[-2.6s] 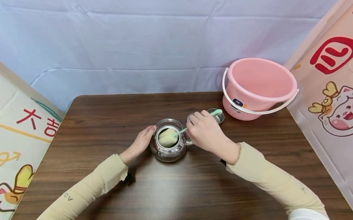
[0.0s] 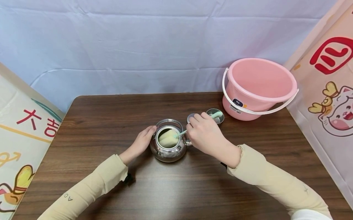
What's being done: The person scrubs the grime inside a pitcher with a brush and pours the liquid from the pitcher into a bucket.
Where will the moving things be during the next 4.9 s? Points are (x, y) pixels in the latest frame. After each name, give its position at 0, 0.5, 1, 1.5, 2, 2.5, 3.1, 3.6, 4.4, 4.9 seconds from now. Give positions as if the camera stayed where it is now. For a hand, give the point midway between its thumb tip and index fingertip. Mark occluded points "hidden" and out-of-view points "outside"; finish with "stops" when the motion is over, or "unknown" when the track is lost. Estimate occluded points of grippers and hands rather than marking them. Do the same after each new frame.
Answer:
sponge brush with green handle: (185, 131) (186, 134) (181, 136) (184, 131) (189, 131) (192, 130) (195, 128) (203, 126) (218, 121) (226, 119)
right hand: (197, 128) (197, 131) (192, 132) (193, 129) (199, 128) (202, 127) (204, 125) (212, 122) (229, 120) (237, 118)

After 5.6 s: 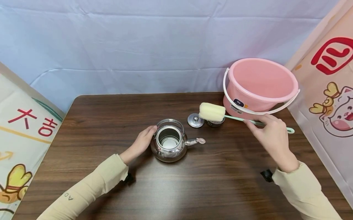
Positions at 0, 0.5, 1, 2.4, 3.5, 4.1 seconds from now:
sponge brush with green handle: (241, 120) (252, 123) (264, 126) (273, 139) (269, 145) (269, 145)
right hand: (252, 119) (262, 125) (274, 128) (281, 141) (273, 147) (274, 146)

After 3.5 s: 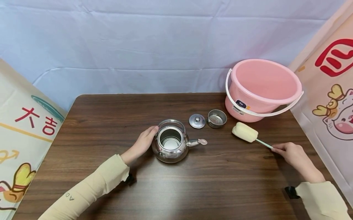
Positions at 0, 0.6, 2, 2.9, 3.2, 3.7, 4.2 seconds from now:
right hand: (276, 149) (276, 148) (237, 127) (204, 129) (199, 131) (196, 135) (195, 141)

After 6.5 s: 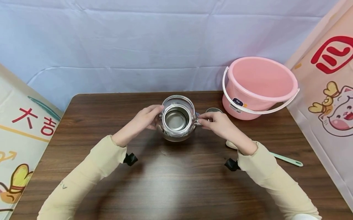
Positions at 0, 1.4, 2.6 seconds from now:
stainless steel teapot: (177, 120) (196, 90) hidden
left hand: (168, 107) (184, 76) unknown
right hand: (202, 120) (222, 92) unknown

